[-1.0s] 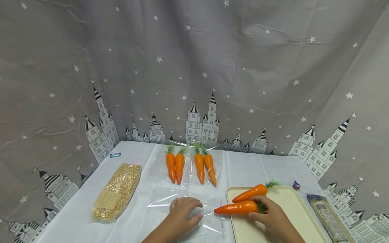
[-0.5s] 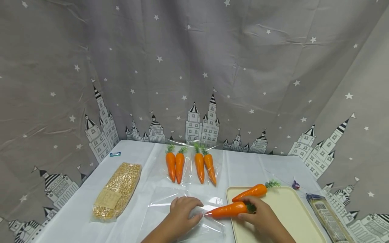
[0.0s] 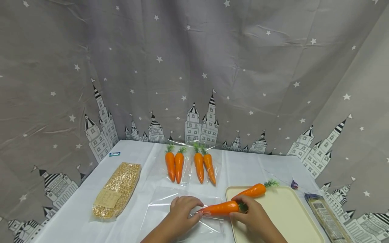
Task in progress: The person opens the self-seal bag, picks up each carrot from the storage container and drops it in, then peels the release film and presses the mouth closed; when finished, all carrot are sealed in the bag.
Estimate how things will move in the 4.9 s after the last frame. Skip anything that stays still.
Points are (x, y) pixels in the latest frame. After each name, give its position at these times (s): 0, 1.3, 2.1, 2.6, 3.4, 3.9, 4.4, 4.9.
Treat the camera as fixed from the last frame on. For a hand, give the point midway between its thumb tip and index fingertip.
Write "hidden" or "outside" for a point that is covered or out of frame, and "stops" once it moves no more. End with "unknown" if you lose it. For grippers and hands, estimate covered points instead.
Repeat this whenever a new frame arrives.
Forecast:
orange toy carrot: (223, 209) (211, 215) (208, 223) stops
right hand: (223, 207) (209, 215) (208, 224) (209, 224) (236, 200) (255, 189) (256, 182) (251, 190)

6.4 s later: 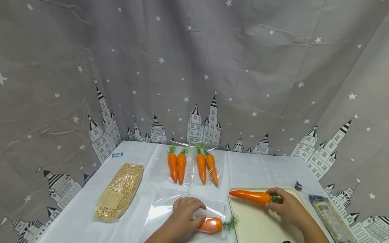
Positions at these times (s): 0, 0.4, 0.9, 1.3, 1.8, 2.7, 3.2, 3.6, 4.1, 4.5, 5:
orange toy carrot: (253, 196) (252, 199) (247, 205) (241, 206) (231, 206) (240, 208) (226, 208) (218, 209) (213, 208) (210, 209) (210, 211)
right hand: (258, 199) (256, 202) (251, 206) (245, 206) (236, 207) (244, 209) (230, 208) (222, 208) (216, 208) (212, 211) (211, 212)

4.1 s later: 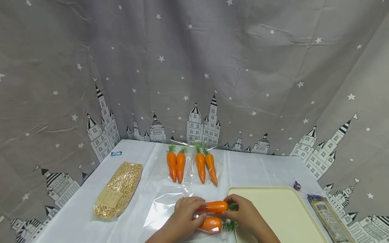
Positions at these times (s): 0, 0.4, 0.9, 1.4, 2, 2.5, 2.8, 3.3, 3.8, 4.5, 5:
orange toy carrot: (208, 225) (208, 225) (208, 225) (208, 225) (209, 225) (210, 222) (211, 222) (212, 223) (214, 218) (215, 209) (217, 197)
orange toy carrot: (212, 207) (209, 208) (210, 210) (210, 211) (209, 212) (201, 212) (199, 216) (200, 218) (201, 213) (200, 208) (200, 198)
clear self-seal plastic bag: (183, 214) (183, 214) (183, 214) (182, 215) (185, 216) (198, 222) (201, 222) (204, 222) (206, 218) (207, 213) (208, 198)
left hand: (200, 210) (200, 211) (201, 213) (201, 212) (200, 212) (192, 212) (183, 199) (184, 206) (185, 201) (180, 186) (180, 179)
right hand: (215, 208) (211, 210) (210, 211) (225, 213) outside (213, 221) (214, 216) (215, 216) (221, 209) (231, 194) (237, 181)

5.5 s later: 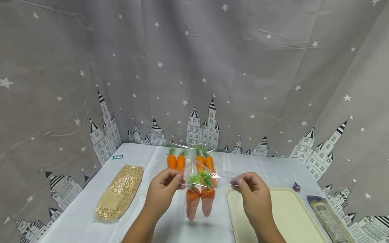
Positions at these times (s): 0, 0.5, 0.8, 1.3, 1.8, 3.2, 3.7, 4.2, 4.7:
orange toy carrot: (207, 199) (207, 198) (207, 199) (210, 198) (212, 203) (217, 212) (215, 215) stops
orange toy carrot: (193, 201) (191, 199) (192, 200) (194, 202) (195, 203) (202, 206) (197, 213) stops
clear self-seal plastic bag: (204, 194) (203, 193) (203, 193) (205, 193) (207, 192) (209, 192) (200, 200) stops
left hand: (176, 175) (178, 177) (180, 174) (175, 173) (176, 175) (183, 167) (185, 169) (185, 172) (186, 172)
right hand: (230, 178) (222, 177) (222, 176) (233, 170) (233, 171) (219, 176) (184, 169) stops

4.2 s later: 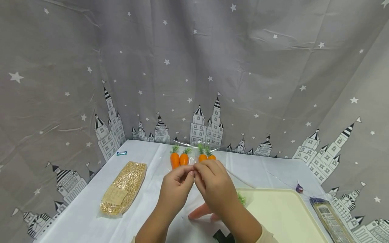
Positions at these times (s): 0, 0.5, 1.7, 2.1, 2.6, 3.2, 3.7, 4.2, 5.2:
left hand: (189, 170) (190, 170) (191, 174) (192, 176) (193, 177) (193, 177) stops
right hand: (187, 169) (190, 168) (190, 170) (192, 171) (195, 170) (193, 173) (192, 173) (192, 173) (204, 168)

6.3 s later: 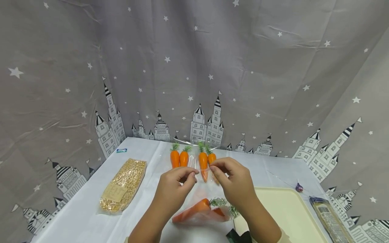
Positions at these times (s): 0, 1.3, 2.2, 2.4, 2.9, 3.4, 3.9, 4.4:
orange toy carrot: (216, 214) (215, 209) (214, 208) (213, 208) stops
thin clear release film strip: (205, 170) (230, 166) (249, 166) (253, 168) (259, 169) (265, 171) (272, 172) (275, 172)
left hand: (189, 174) (181, 168) (178, 166) (177, 166) (175, 166) (174, 165) stops
right hand: (204, 167) (238, 162) (264, 165) (269, 166) (278, 167) (286, 169) (296, 170) (304, 171)

